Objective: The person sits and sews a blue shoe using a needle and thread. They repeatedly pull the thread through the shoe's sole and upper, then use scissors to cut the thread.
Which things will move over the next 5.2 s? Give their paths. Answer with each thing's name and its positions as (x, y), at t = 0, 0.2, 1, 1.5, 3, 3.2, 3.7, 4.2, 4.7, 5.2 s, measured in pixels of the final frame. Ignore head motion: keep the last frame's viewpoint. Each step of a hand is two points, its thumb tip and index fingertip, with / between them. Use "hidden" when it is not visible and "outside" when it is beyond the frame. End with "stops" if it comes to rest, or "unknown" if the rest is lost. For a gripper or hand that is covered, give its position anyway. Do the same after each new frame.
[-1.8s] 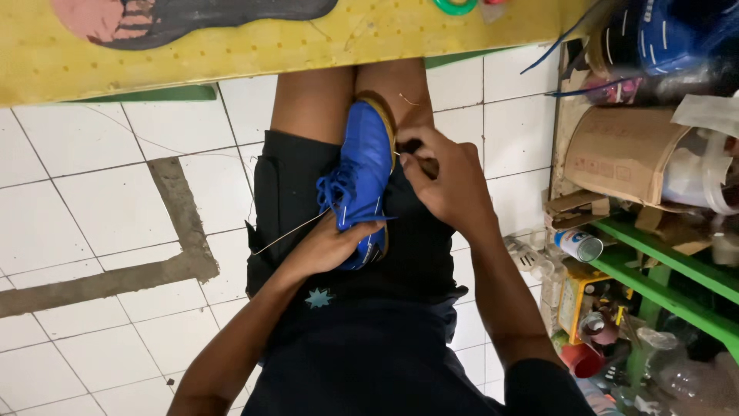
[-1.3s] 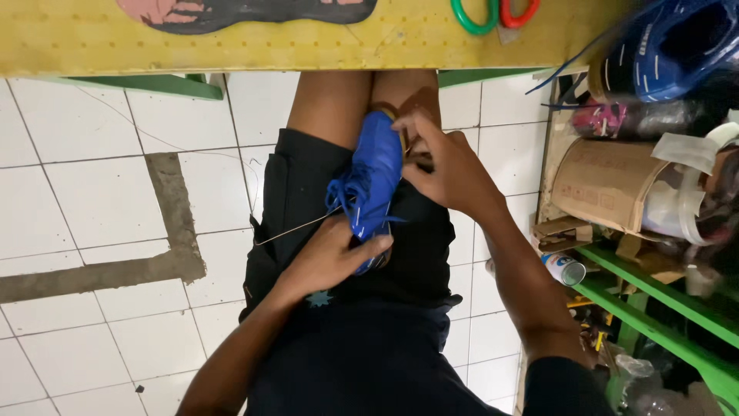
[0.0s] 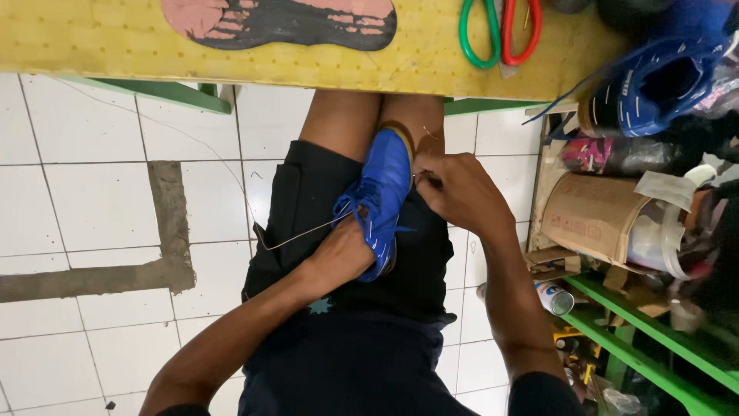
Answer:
blue sports shoe: (380, 201) (380, 202) (378, 207) (376, 205) (375, 208) (373, 211) stops
long beige sewing thread: (303, 235) (302, 234) (305, 211) (306, 207) (292, 247) (290, 261) (290, 266) (304, 241) (298, 228) (299, 232)
left hand: (394, 224)/(398, 226) (391, 228)/(396, 230) (376, 235)/(382, 240) (370, 235)/(375, 241) (204, 292)/(187, 298) (215, 305)/(199, 303) (233, 294)/(224, 301) (342, 282)/(353, 295) (352, 252)/(349, 261) (357, 261)/(357, 270)
right hand: (418, 179)/(418, 184) (420, 179)/(424, 192) (499, 172)/(496, 172) (466, 205)/(456, 214) (393, 183)/(428, 215) (392, 182)/(424, 213) (390, 186)/(422, 217) (396, 194)/(407, 177) (395, 183)/(410, 200) (394, 183)/(408, 201)

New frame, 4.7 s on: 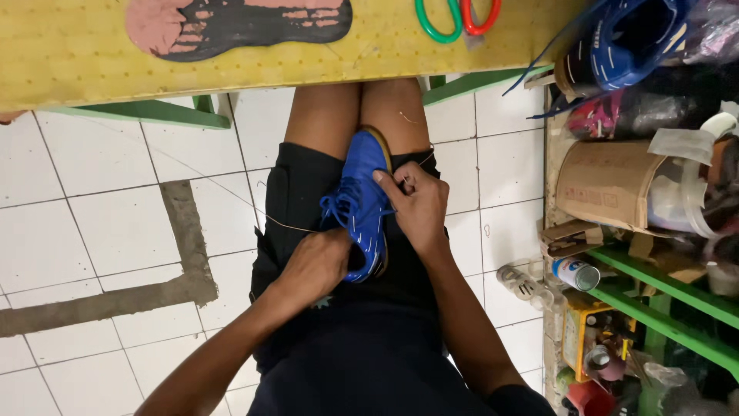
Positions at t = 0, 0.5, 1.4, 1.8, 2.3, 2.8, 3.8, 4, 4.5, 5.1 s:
long beige sewing thread: (293, 228) (292, 230) (287, 222) (287, 222) (287, 222) (273, 227) (294, 214) stops
left hand: (347, 245)/(346, 254) (351, 252)/(352, 262) (356, 213)/(357, 206) (361, 213)/(357, 204) (369, 211)/(361, 201) (335, 244)/(334, 224) (368, 236)/(378, 223) stops
right hand: (378, 172)/(396, 186) (377, 172)/(394, 187) (395, 181)/(386, 172) (401, 178)/(388, 171) (396, 177)/(388, 180) (399, 176)/(394, 181) (395, 176)/(390, 181) (395, 174)/(388, 177) (406, 175)/(407, 183) (397, 178)/(398, 183)

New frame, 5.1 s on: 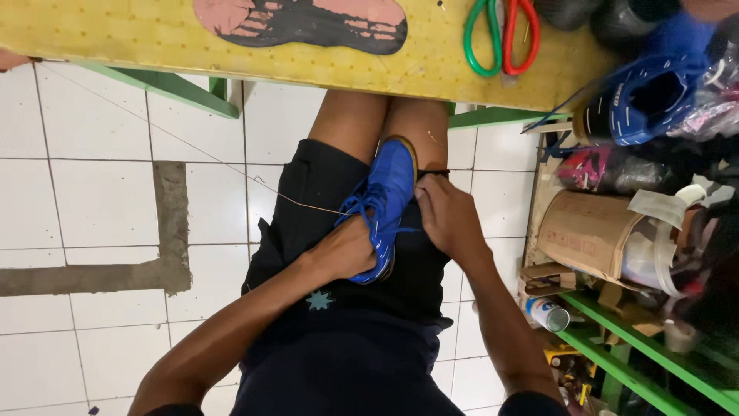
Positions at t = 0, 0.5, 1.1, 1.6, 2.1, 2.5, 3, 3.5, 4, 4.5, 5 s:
blue sports shoe: (385, 208) (384, 211) (383, 210) (383, 213) (377, 209) (381, 212) (385, 212) (379, 207) (381, 207) (369, 207) (370, 206)
stitching awl needle: hidden (423, 195) (424, 203) (431, 209) hidden hidden hidden hidden (421, 202) stops
long beige sewing thread: (312, 207) (310, 208) (308, 208) (308, 206) (304, 206) (312, 208) (302, 237) (307, 229) (305, 219) stops
left hand: (376, 243)/(390, 231) (366, 250)/(380, 241) (375, 244)/(385, 237) (378, 239)/(379, 239) (374, 236)/(372, 238) (373, 243)/(372, 247) (346, 255)/(358, 277) (369, 252)/(371, 256) (384, 240)/(386, 220) (378, 243)/(369, 216) (375, 248)/(376, 216)
right hand: (418, 190)/(416, 195) (423, 193)/(432, 220) (438, 210)/(428, 218) (428, 234)/(426, 211) (505, 194)/(471, 199) (406, 200)/(429, 170) (404, 197)/(424, 225) (394, 196)/(413, 201) (403, 202)/(413, 194) (411, 197)/(407, 189) (415, 198)/(406, 187)

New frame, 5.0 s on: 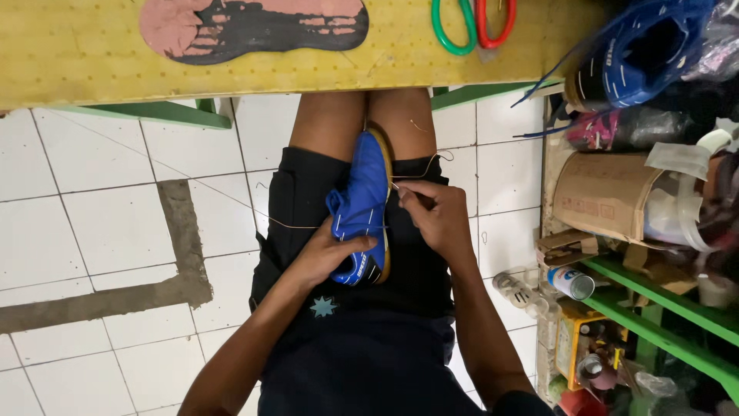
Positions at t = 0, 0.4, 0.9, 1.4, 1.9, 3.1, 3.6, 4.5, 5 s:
stitching awl needle: (411, 196) (413, 188) (404, 186) (412, 193) (412, 192) hidden (416, 225) hidden hidden
long beige sewing thread: (294, 228) (294, 228) (294, 228) (283, 243) (305, 221) (300, 213) (297, 212) (284, 227) (294, 232)
left hand: (372, 248)/(370, 215) (372, 243)/(375, 218) (368, 254)/(376, 233) (349, 273)/(351, 272) (360, 242)/(374, 236) (365, 238)/(361, 237) (361, 234)/(350, 242) (338, 245)/(343, 248) (210, 279)/(197, 285)
right hand: (405, 193)/(394, 183) (406, 186)/(392, 162) (393, 194)/(376, 159) (405, 195)/(401, 194) (405, 190)/(398, 192) (472, 188)/(463, 188) (417, 245)/(412, 237) (380, 200)/(395, 155) (382, 199)/(419, 224)

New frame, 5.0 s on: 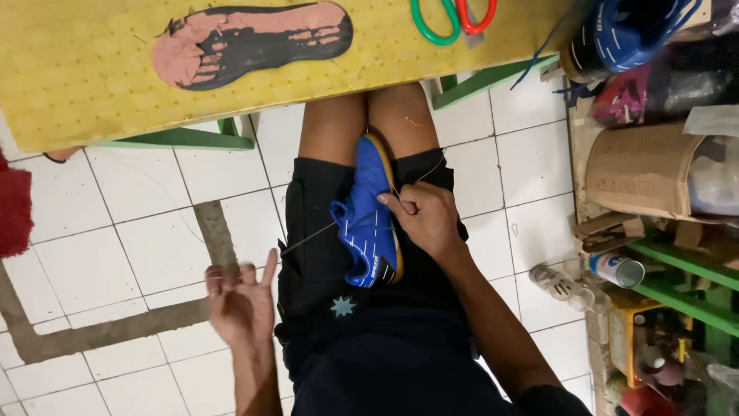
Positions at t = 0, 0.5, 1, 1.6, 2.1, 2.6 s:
long beige sewing thread: (307, 237) (299, 255) (301, 256) (303, 225) stops
left hand: (228, 285)/(218, 292) (376, 298)/(350, 251) (370, 293)/(364, 275) (380, 253)/(373, 220) (372, 254)/(363, 216) (378, 253)/(371, 221)
right hand: (382, 195)/(420, 215) (378, 195)/(404, 207) (374, 197)/(396, 201) (429, 166)/(425, 159) (389, 199)/(379, 187) (394, 196)/(381, 188)

